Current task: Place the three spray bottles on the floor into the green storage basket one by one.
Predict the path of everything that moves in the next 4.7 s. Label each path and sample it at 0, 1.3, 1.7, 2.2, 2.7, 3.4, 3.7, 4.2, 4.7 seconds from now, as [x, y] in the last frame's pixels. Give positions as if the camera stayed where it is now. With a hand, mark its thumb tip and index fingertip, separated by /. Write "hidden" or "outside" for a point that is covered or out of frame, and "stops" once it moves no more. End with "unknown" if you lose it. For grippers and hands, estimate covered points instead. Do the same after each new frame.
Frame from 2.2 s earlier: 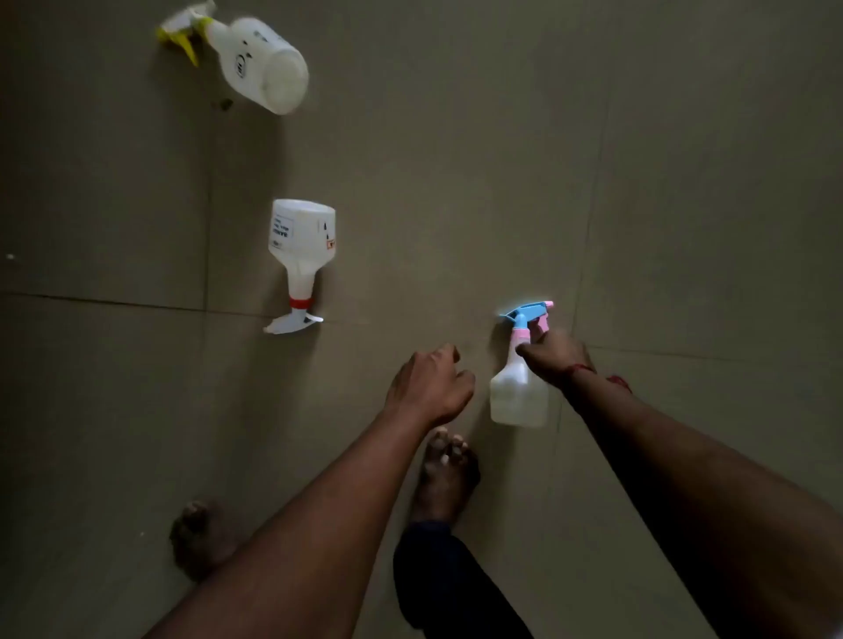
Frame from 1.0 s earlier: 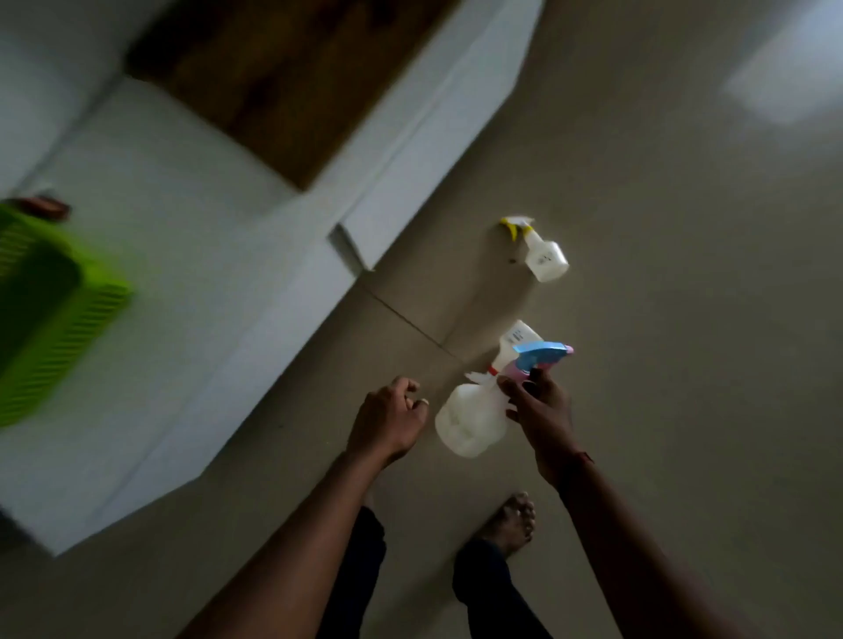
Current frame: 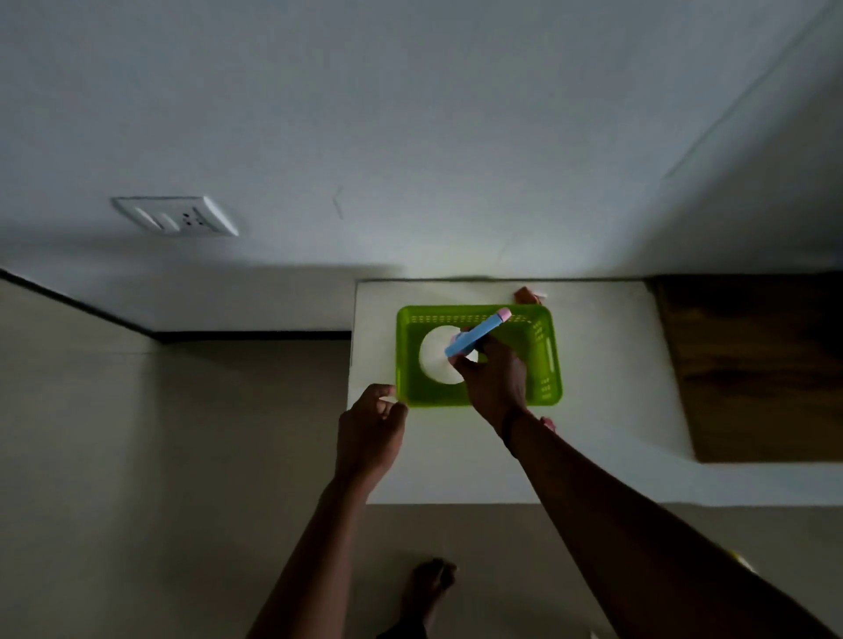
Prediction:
spray bottle with blue and pink nozzle: [448, 353] [431, 344] stops
spray bottle with white nozzle and red collar: outside outside outside outside outside [640, 537] [546, 389] [495, 367] [503, 367]
left hand: [401, 403]/[398, 390] [621, 636]/[611, 616] outside [586, 633]/[580, 622] [573, 632]/[565, 631] [525, 518]/[521, 516] [457, 455]/[455, 451] [426, 417]/[424, 412] [511, 437]/[511, 429]
right hand: [451, 354]/[457, 334] outside outside outside outside [673, 522]/[694, 496] [560, 391]/[575, 367] [494, 373]/[506, 359] [598, 454]/[603, 422]

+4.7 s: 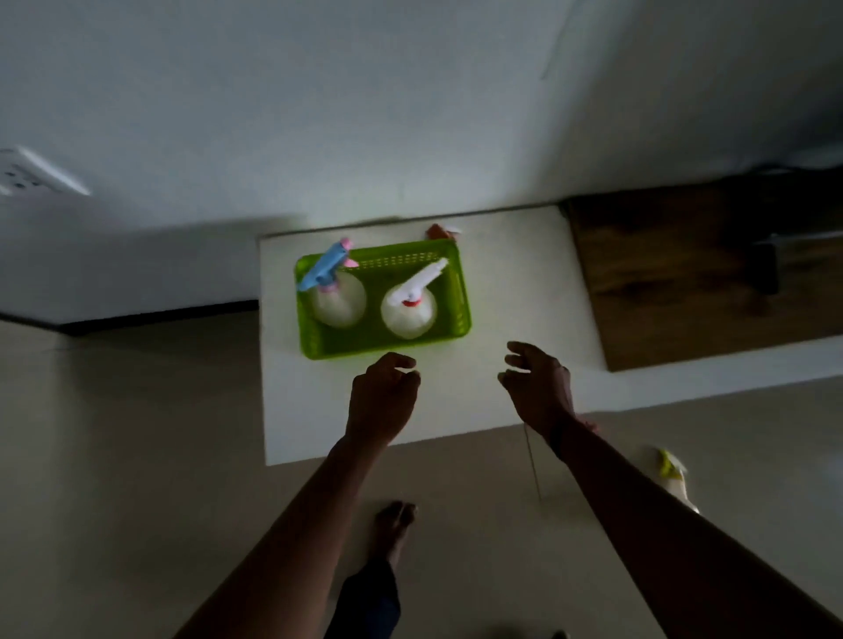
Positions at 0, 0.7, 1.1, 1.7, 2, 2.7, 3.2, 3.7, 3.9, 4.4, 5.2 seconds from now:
spray bottle with white nozzle and red collar: [410, 307] [410, 307] [410, 307] [410, 307] [410, 307] [410, 307] [410, 307] [407, 302] [410, 300] [408, 306] [385, 314]
spray bottle with yellow trigger: [676, 485] [676, 485] [676, 485] [671, 510] [687, 505] [623, 435] [489, 282] [449, 255] [436, 252] [389, 244] [410, 275]
left hand: [413, 373]/[415, 365] [721, 528]/[717, 522] [687, 499]/[685, 497] [648, 478]/[647, 475] [676, 479]/[674, 474] [570, 410]/[566, 395] [384, 363]/[384, 354] [413, 320]/[383, 307] [428, 298]/[384, 287] [416, 294]/[388, 290] [394, 308]/[369, 300]
right hand: [504, 378]/[509, 347] [745, 573]/[738, 559] [716, 523]/[716, 518] [669, 489]/[675, 491] [698, 485]/[700, 481] [635, 421]/[649, 395] [494, 287]/[503, 252] [454, 254]/[456, 222] [445, 242]/[450, 220] [411, 289]/[407, 216] [379, 262]/[378, 234]

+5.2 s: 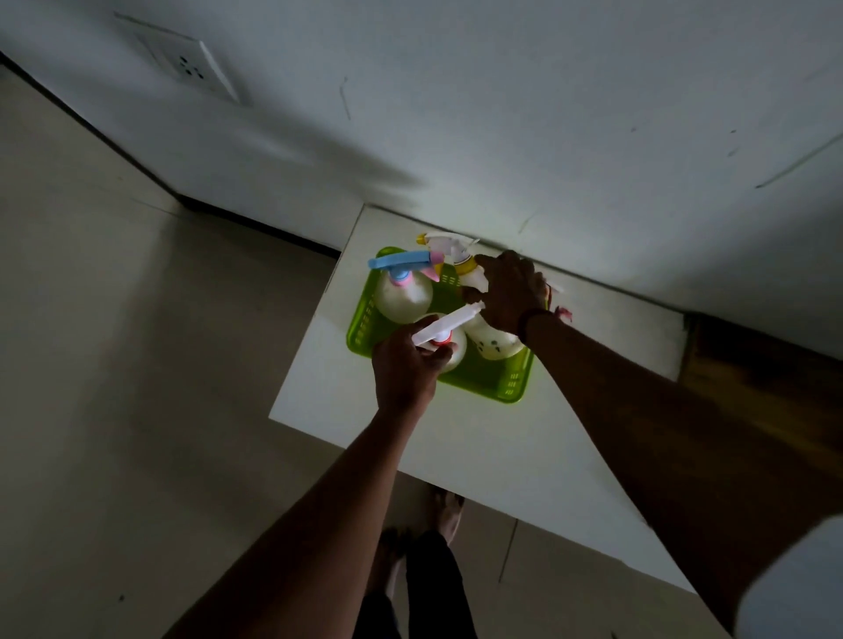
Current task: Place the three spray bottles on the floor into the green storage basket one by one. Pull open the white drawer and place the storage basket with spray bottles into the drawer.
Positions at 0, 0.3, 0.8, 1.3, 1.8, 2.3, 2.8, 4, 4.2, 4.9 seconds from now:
spray bottle with white nozzle and red collar: [443, 343] [444, 342] [444, 340] [576, 436] stops
spray bottle with yellow trigger: [487, 316] [492, 318] [500, 320] [645, 430] stops
green plastic storage basket: [441, 325] [441, 325] [441, 325] [441, 325] [452, 334] [508, 393] [560, 429] [590, 433] stops
left hand: [454, 346]/[434, 324] [457, 346]/[438, 319] [458, 346]/[440, 319] [401, 358]/[385, 336] [372, 348]/[365, 336] [419, 413]/[416, 393] [467, 446]/[476, 437] [639, 582]/[617, 564] [641, 603]/[629, 561] [621, 638]/[630, 576]
right hand: [463, 289]/[478, 259] [469, 295]/[487, 274] [496, 330]/[520, 295] [514, 366]/[537, 357] [520, 402]/[521, 385] [581, 479]/[587, 454] [634, 533]/[638, 511] [746, 637]/[742, 617] outside/[746, 613] outside/[745, 619]

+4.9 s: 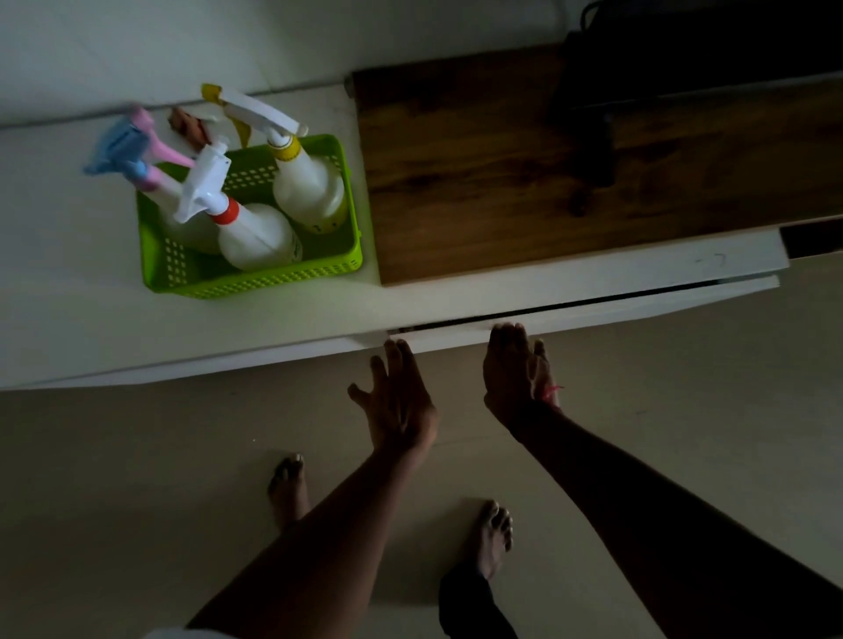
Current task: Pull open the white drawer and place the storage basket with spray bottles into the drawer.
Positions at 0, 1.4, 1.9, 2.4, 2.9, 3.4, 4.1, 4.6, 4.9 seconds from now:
green plastic storage basket: [250, 220] [250, 220] [250, 220] [250, 220] [249, 222] [250, 261] [450, 397] [553, 396] [531, 385]
white drawer: [586, 314] [580, 380] [584, 393] [595, 396] stops
left hand: [411, 400]/[394, 342] [462, 551]/[460, 466] [454, 570]/[456, 489] [167, 313]/[168, 309] [160, 273]/[141, 253] [168, 316]/[166, 304] [362, 470]/[357, 460] [478, 437]/[473, 438] [464, 415]/[459, 424]
right hand: [492, 377]/[501, 318] [529, 519]/[508, 455] [536, 568]/[517, 493] [388, 301]/[402, 278] [340, 237]/[352, 238] [365, 289]/[362, 289] [572, 431]/[561, 426] [651, 425]/[641, 429] [615, 401]/[609, 403]

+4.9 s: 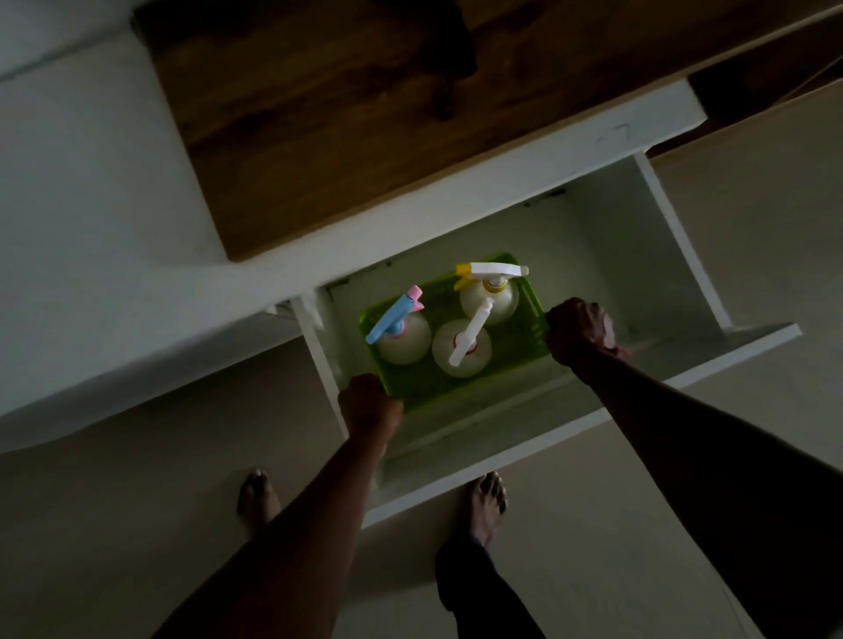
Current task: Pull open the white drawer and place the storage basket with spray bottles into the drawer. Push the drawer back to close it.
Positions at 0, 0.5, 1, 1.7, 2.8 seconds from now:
white drawer: [527, 336] [527, 336] [527, 336] [524, 344] [489, 256]
left hand: [390, 384]/[387, 396] [400, 384]/[387, 385] [418, 406]/[401, 388] [456, 568]/[436, 480] [406, 427]/[380, 346]
right hand: [552, 326]/[547, 329] [548, 334]/[549, 336] [549, 344]/[543, 327] [530, 514]/[533, 422] [450, 375]/[456, 301]

